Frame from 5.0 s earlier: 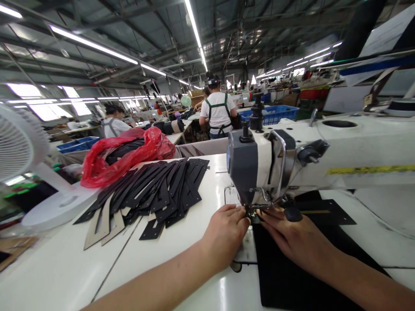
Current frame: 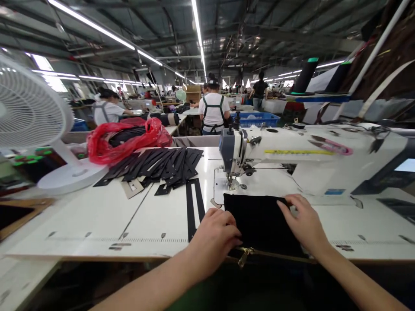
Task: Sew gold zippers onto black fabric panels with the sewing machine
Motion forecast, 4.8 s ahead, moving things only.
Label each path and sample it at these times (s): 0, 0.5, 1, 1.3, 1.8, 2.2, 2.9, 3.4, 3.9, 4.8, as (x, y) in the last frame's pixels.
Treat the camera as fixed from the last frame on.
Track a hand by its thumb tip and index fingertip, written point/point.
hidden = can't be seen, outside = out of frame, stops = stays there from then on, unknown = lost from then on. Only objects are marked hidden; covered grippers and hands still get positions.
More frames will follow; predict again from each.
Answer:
black fabric panel with gold zipper: (263, 226) (267, 223) (299, 234) (259, 225) (260, 221) (257, 216) (266, 213) (259, 219) (256, 216) (260, 218)
black slotted rectangular zipper trim: (196, 210) (196, 210) (196, 210) (196, 210) (196, 210) (196, 210) (196, 210) (196, 210) (196, 210) (201, 224)
left hand: (239, 239)/(242, 238) (240, 237)/(246, 236) (246, 236)/(255, 231) (228, 236)/(234, 209) (235, 229)/(246, 202) (242, 229)/(239, 200) (246, 233)/(239, 192) (240, 247)/(236, 193) (239, 246)/(236, 190) (194, 206)/(207, 202)
right hand: (279, 203)/(282, 203) (283, 198)/(284, 189) (284, 188)/(285, 185) (233, 192)/(230, 190) (267, 208)/(273, 212) (264, 202)/(266, 200) (262, 184)/(271, 178) (267, 194)/(265, 187) (237, 214)/(233, 195) (243, 203)/(237, 192)

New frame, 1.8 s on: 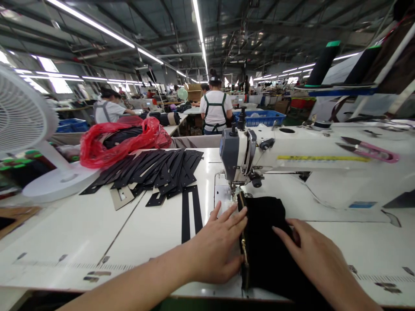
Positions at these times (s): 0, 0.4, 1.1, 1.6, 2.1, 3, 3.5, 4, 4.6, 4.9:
black fabric panel with gold zipper: (271, 244) (267, 238) (279, 232) (270, 241) (266, 238) (271, 239) (270, 242) (271, 234) stops
black slotted rectangular zipper trim: (191, 216) (191, 216) (191, 216) (191, 216) (191, 216) (199, 244) (240, 242) (236, 233) stops
left hand: (240, 257)/(253, 219) (249, 257)/(244, 216) (255, 264)/(244, 205) (246, 282)/(240, 205) (246, 282)/(241, 202) (190, 223)/(206, 216) (232, 222)/(239, 219) (233, 222)/(240, 215) (231, 221)/(237, 217) (231, 220)/(239, 213)
right hand: (279, 226)/(287, 229) (277, 220)/(278, 216) (272, 193)/(281, 185) (279, 207)/(275, 197) (242, 233)/(237, 208) (249, 219)/(241, 204) (249, 228)/(237, 208) (245, 229)/(232, 207) (247, 232)/(237, 211) (249, 228)/(236, 210)

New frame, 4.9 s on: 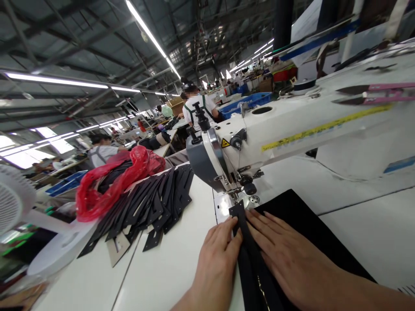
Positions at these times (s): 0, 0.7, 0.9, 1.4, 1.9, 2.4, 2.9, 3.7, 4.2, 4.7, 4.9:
black fabric panel with gold zipper: (292, 246) (296, 248) (297, 250) (289, 237) (281, 220) (278, 214) (278, 217) (280, 216) (282, 215) (276, 201) (273, 196)
black slotted rectangular zipper trim: (252, 259) (252, 253) (255, 259) (248, 251) (248, 236) (245, 230) (247, 233) (251, 231) (247, 230) (244, 215) (242, 208)
left hand: (239, 242)/(246, 229) (235, 246)/(245, 231) (234, 244)/(245, 233) (243, 239)/(247, 229) (240, 220)/(245, 214) (242, 218)/(245, 211) (241, 219)/(245, 213) (238, 215)/(243, 212) (243, 228)/(247, 224) (237, 216)/(240, 211) (236, 213)/(239, 209)
right hand: (264, 247)/(241, 226) (257, 262)/(239, 225) (261, 253)/(243, 225) (267, 248)/(240, 223) (262, 227)/(237, 206) (261, 227)/(234, 205) (262, 228)/(236, 207) (258, 218)/(238, 202) (268, 232)/(245, 211) (258, 211)/(237, 196) (254, 203)/(236, 194)

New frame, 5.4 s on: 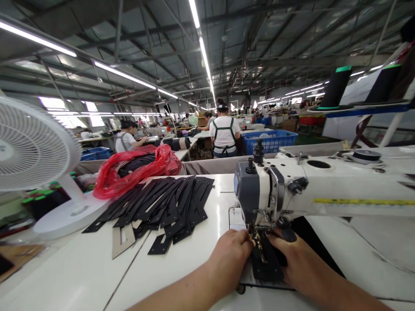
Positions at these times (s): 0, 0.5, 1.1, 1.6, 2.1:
left hand: (249, 252)/(252, 252) (256, 262)/(266, 256) (256, 258)/(263, 260) (256, 278)/(265, 272) (256, 269)/(262, 266)
right hand: (272, 260)/(260, 245) (273, 241)/(266, 242) (266, 232)/(269, 239) (284, 275)/(265, 261) (285, 270)/(266, 262)

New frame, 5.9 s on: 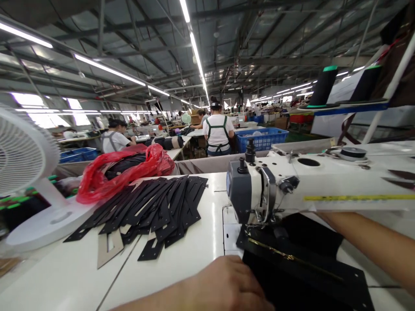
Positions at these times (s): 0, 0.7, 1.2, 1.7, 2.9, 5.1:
black fabric panel with gold zipper: (302, 268) (305, 271) (307, 285) (308, 288) (300, 275) outside
black slotted rectangular zipper trim: (298, 261) (284, 240) (293, 244) (292, 244) (288, 232) (256, 279)
left hand: outside/(281, 310) outside/(324, 302) (240, 242)/(245, 243) (244, 252)/(250, 251) (243, 244)/(247, 245) (254, 251)/(265, 253)

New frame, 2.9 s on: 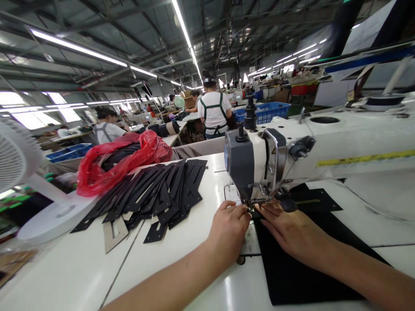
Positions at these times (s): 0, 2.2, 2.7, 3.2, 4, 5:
black fabric panel with gold zipper: (308, 242) (324, 289) (305, 264) (295, 261) (303, 271) (321, 283)
black slotted rectangular zipper trim: (295, 203) (264, 251) (270, 270) (258, 268) (264, 272) (273, 274)
left hand: (248, 218)/(252, 219) (261, 225)/(272, 226) (246, 256)/(255, 243) (248, 243)/(250, 241) (250, 241)/(250, 242) (256, 233)/(262, 230)

